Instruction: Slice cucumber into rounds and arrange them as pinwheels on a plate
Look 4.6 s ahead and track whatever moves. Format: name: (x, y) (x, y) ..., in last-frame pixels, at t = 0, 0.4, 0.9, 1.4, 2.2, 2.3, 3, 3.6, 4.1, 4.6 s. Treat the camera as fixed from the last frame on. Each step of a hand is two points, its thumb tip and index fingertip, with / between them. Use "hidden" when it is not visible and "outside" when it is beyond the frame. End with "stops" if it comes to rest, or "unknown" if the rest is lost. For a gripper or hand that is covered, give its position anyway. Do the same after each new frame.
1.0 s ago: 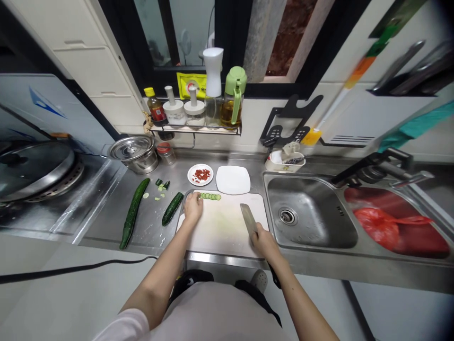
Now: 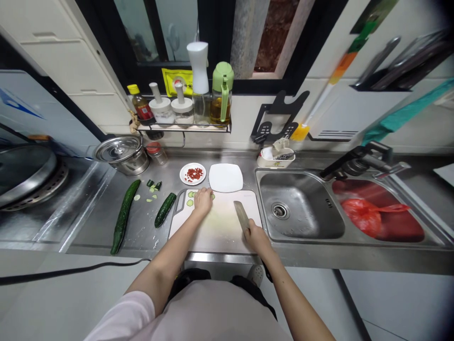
kitchen knife: (243, 222) (243, 220) (239, 220) (221, 226) (219, 227) (219, 227) (217, 224) (218, 225) (222, 228) (241, 219)
cucumber slice: (212, 196) (210, 211) (207, 213) stops
left hand: (210, 196)/(212, 194) (207, 210)/(208, 208) (202, 212)/(204, 210) (201, 212)/(201, 210) (201, 212)/(201, 210) (201, 212)/(201, 210) (201, 212)/(201, 210) (202, 212)/(201, 210) (200, 212)/(201, 210) (206, 213)/(204, 211)
right hand: (249, 229)/(246, 225) (249, 229)/(247, 226) (247, 229)/(245, 227) (235, 238)/(231, 235) (234, 237)/(228, 232) (234, 236)/(228, 232) (229, 231)/(224, 227) (231, 233)/(226, 230) (239, 241)/(232, 236) (248, 230)/(247, 227)

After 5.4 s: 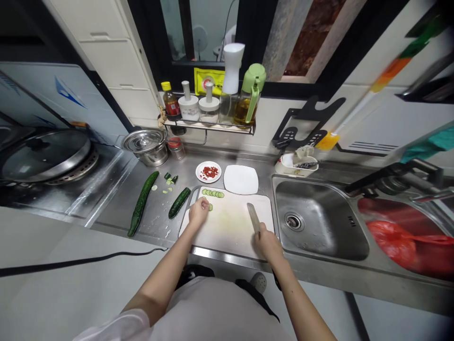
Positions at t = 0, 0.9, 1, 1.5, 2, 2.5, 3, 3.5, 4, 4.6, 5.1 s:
kitchen knife: (255, 222) (255, 221) (255, 222) (255, 221) (255, 220) (254, 221) (239, 227) (234, 228) (233, 227) (231, 226) (230, 224)
cucumber slice: (221, 195) (221, 195) (221, 195) (221, 195) (222, 196) (224, 208) (221, 213) stops
left hand: (208, 206)/(208, 205) (199, 201)/(201, 200) (199, 201)/(201, 200) (218, 195)/(219, 191) (220, 195)/(222, 194) (220, 207)/(223, 206) (216, 212)/(218, 209) stops
right hand: (260, 233)/(259, 229) (260, 234)/(259, 229) (260, 234)/(259, 229) (261, 235)/(259, 229) (262, 236)/(259, 230) (262, 236)/(258, 229) (250, 241)/(247, 236) (247, 243)/(242, 239) (246, 242)/(240, 237) (243, 239)/(237, 233) (242, 237)/(236, 232)

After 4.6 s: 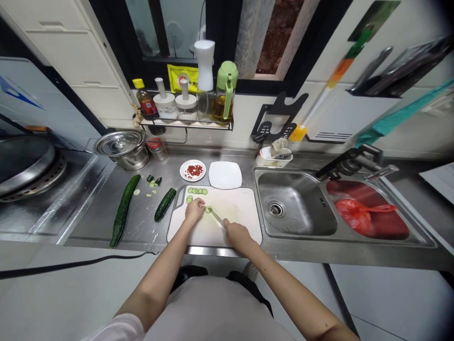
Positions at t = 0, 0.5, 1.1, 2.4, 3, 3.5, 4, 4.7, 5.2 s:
kitchen knife: (219, 220) (218, 218) (218, 218) (246, 211) stops
cucumber slice: (209, 209) (209, 209) (209, 209) (209, 209) (194, 205) (189, 203) hidden hidden (188, 204)
cucumber slice: (205, 191) (205, 191) (205, 191) (205, 191) (205, 191) (205, 191) (205, 191) (206, 193) (209, 208)
left hand: (203, 207)/(203, 205) (204, 207)/(204, 205) (204, 207)/(204, 205) (209, 209)/(208, 207) (190, 205)/(192, 204) (184, 204)/(187, 201) (193, 198)/(195, 195) (203, 192)/(205, 191) (208, 204)/(211, 206)
right hand: (231, 230)/(225, 226) (230, 228)/(224, 225) (231, 228)/(224, 225) (251, 221)/(251, 217) stops

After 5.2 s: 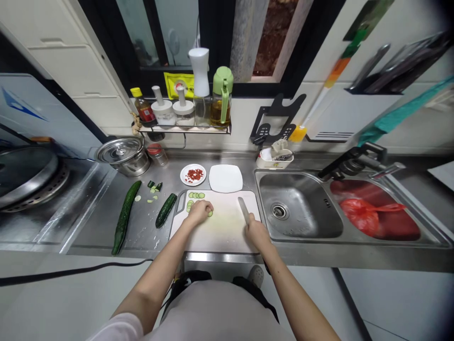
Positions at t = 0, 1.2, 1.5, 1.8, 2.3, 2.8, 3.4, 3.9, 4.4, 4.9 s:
kitchen knife: (245, 212) (225, 225) (225, 226) (225, 226) (225, 226) (223, 226) (225, 225) (226, 227) (243, 224) (249, 211)
right hand: (251, 226)/(249, 220) (238, 238)/(234, 234) (239, 237)/(233, 233) (238, 236)/(233, 232) (238, 235)/(233, 232) (237, 234)/(232, 230) (239, 236)/(232, 231) (241, 239)/(234, 234) (249, 232)/(247, 228) (253, 221)/(252, 218)

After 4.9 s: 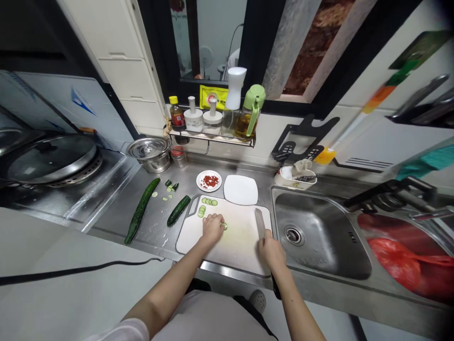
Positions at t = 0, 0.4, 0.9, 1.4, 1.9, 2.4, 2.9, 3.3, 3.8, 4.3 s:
kitchen knife: (261, 228) (260, 226) (259, 226) (259, 226) (258, 225) (258, 226) (235, 236) (231, 239) (229, 238) (228, 235)
cucumber slice: (224, 225) (210, 220) (200, 217) hidden hidden hidden hidden hidden hidden hidden
cucumber slice: (214, 203) (214, 203) (214, 203) (214, 203) (215, 203) (221, 219) (221, 223) stops
left hand: (222, 225)/(223, 224) (208, 220)/(209, 219) (195, 215)/(198, 214) (205, 209)/(206, 207) (214, 202)/(214, 201) (218, 218)/(220, 216) stops
right hand: (265, 240)/(264, 236) (264, 239)/(262, 235) (263, 240)/(262, 234) (263, 240)/(262, 234) (263, 240)/(261, 234) (263, 241)/(261, 234) (245, 253)/(241, 245) (242, 254)/(237, 247) (240, 256)/(234, 247) (239, 253)/(233, 245)

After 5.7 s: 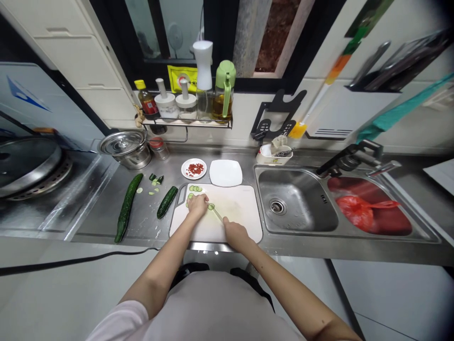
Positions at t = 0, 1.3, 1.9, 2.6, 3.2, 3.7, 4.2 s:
kitchen knife: (219, 217) (247, 206) stops
cucumber slice: (211, 207) (195, 207) (188, 207) hidden hidden hidden hidden
cucumber slice: (199, 189) (199, 189) (199, 189) (199, 189) (199, 189) (203, 190) (211, 209)
left hand: (207, 202)/(207, 201) (191, 207)/(192, 206) (184, 207)/(185, 205) (189, 201)/(189, 199) (200, 188)/(196, 187) (198, 189)/(201, 189) (207, 208)/(212, 208)
right hand: (231, 231)/(225, 224) (252, 217)/(251, 212) stops

